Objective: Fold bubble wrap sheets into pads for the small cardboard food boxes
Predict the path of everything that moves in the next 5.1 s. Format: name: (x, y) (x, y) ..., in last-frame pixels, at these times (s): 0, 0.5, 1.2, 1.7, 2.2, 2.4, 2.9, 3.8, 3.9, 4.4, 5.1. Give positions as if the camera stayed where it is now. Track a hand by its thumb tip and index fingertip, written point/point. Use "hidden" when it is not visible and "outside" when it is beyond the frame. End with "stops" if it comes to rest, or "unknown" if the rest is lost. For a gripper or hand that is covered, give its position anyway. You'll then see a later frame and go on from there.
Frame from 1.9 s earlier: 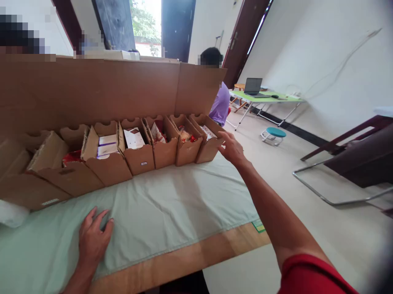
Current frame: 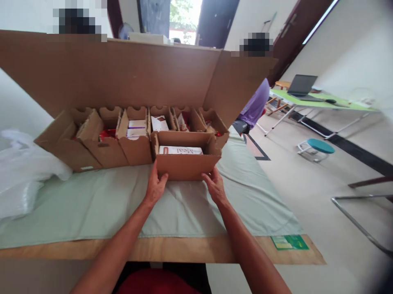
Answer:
clear bubble wrap sheet: hidden hidden outside (112, 205) (122, 201) (150, 198) (170, 201) (163, 207) (163, 207) (177, 213) (168, 214)
left hand: (167, 172)/(159, 158) (71, 183)/(68, 171) outside (128, 253)/(136, 247) (125, 208)/(127, 202) (112, 207)/(108, 212) (152, 216)/(152, 205) (135, 220)/(138, 212) (134, 218)/(137, 212) (140, 206)/(142, 204) (130, 191)/(128, 176)
right hand: (201, 172)/(204, 163) (199, 186)/(205, 177) (197, 185)/(202, 177) (194, 199)/(193, 193) (134, 192)/(137, 197) (171, 192)/(173, 197) (194, 209)/(195, 212) (206, 216)/(200, 208) (204, 212)/(199, 210) (221, 199)/(220, 202) (219, 192)/(219, 185)

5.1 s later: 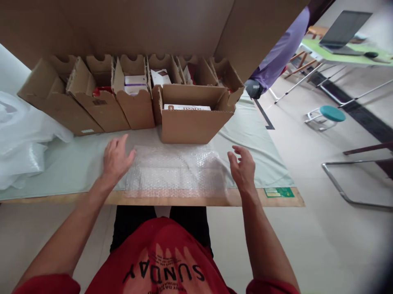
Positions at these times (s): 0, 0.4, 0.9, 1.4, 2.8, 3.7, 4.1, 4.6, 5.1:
clear bubble wrap sheet: (176, 171) (176, 170) (176, 170) (176, 170) (186, 177) (183, 175) (180, 174) (165, 179) (159, 178)
left hand: (138, 152)/(135, 138) (164, 172)/(164, 158) (151, 171)/(148, 154) (128, 180)/(126, 166) (144, 180)/(143, 183) (145, 168)/(139, 165) (136, 163)/(133, 161) (147, 137)/(151, 133) (157, 173)/(161, 159)
right hand: (227, 152)/(227, 146) (179, 168)/(180, 156) (205, 171)/(207, 158) (221, 180)/(222, 171) (234, 182)/(233, 183) (227, 181)/(230, 181) (225, 183)/(228, 177) (176, 219)/(178, 199) (161, 230)/(155, 217)

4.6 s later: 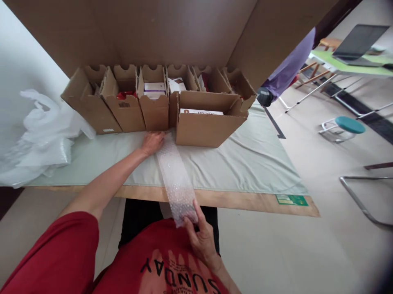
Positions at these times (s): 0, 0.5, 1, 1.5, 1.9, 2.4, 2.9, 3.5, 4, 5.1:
clear bubble wrap sheet: (176, 180) (170, 178) (163, 179) (162, 171) (162, 165) (159, 166) (161, 166) (161, 168) (159, 166) (177, 190)
left hand: (160, 138)/(164, 135) (169, 173)/(173, 160) (146, 187)/(162, 182) unknown
right hand: (187, 218)/(189, 199) (172, 227)/(166, 215) (166, 243)/(160, 218) (189, 192)/(194, 172) (169, 176)/(172, 162) (168, 176)/(170, 161) (170, 179)/(171, 165) (169, 179)/(167, 179) (164, 183)/(159, 174) (183, 191)/(183, 189)

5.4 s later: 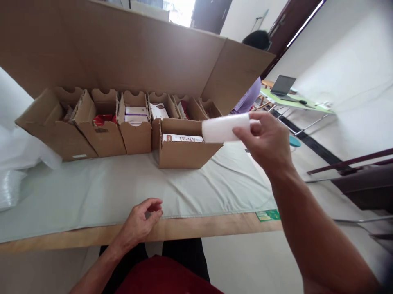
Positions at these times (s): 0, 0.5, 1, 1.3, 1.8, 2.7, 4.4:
cardboard box with white Super Meal carton: (186, 146) (186, 146) (186, 146) (186, 146) (191, 149) (193, 156) (246, 130)
clear bubble wrap sheet: (226, 128) (210, 137) (209, 142) (208, 144) (208, 144) (208, 144) hidden
left hand: (161, 211)/(162, 205) (160, 216)/(165, 214) (161, 216)/(166, 214) (152, 190)/(154, 184) (174, 160)/(166, 146) (159, 174)/(153, 160) (230, 151)/(224, 140)
right hand: (228, 131)/(233, 123) (210, 133)/(212, 130) (197, 140)/(200, 134) (229, 133)/(227, 136) (209, 154)/(209, 146) (213, 169)/(214, 157) unknown

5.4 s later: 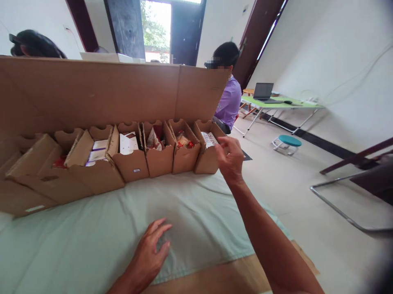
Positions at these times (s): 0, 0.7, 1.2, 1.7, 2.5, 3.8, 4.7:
cardboard box with red and orange snack packet: (184, 146) (184, 159) (167, 224) (181, 211) (167, 198) (153, 183) (153, 183)
folded bubble wrap piece: hidden hidden hidden hidden hidden outside (7, 241)
left hand: (165, 243)/(173, 229) (127, 283)/(139, 267) (136, 290)/(141, 250) (163, 271)/(159, 231) (145, 264)/(136, 225) (0, 287)/outside outside
right hand: (219, 146)/(217, 141) (186, 165)/(182, 164) (196, 284)/(180, 270) unknown

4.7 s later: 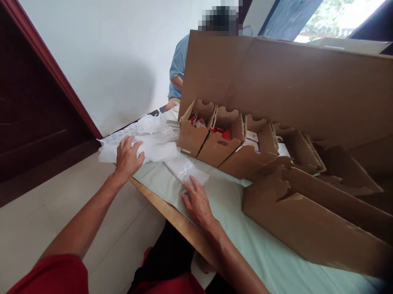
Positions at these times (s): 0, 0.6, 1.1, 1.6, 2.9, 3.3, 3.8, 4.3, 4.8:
cardboard box with red and orange snack packet: (316, 219) (316, 219) (316, 219) (316, 219) (316, 219) (316, 219) (316, 219) (316, 219) (314, 233)
clear bubble wrap sheet: (120, 153) (122, 152) (127, 151) hidden (250, 237) (263, 267) (282, 286) outside outside
left hand: (142, 152)/(144, 143) (143, 138)/(145, 136) (144, 136)/(144, 133) unknown
right hand: (185, 194)/(182, 182) (197, 191)/(196, 181) (206, 203)/(204, 197) (205, 206)/(202, 200) (247, 275)/(259, 246) (308, 288)/(292, 279) outside/(306, 281) outside outside

